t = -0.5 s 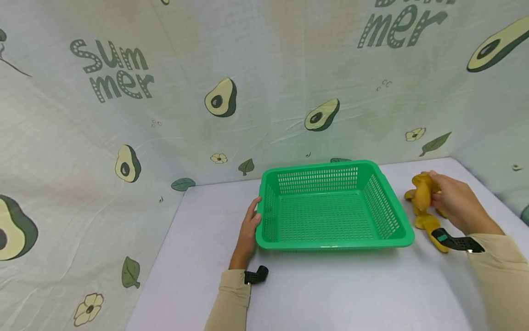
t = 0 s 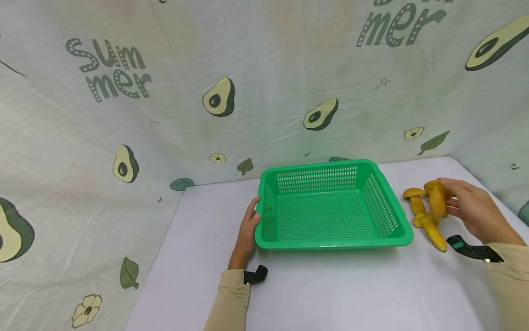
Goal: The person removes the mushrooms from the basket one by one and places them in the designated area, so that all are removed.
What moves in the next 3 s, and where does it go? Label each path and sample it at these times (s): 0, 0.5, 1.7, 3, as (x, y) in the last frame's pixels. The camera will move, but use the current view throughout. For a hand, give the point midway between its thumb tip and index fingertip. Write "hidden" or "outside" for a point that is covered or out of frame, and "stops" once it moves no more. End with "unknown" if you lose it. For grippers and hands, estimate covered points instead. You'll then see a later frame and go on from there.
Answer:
yellow toy mushroom: (437, 200) (455, 208) (459, 224) (457, 227)
right hand: (452, 182) (473, 192) (474, 209) (468, 212)

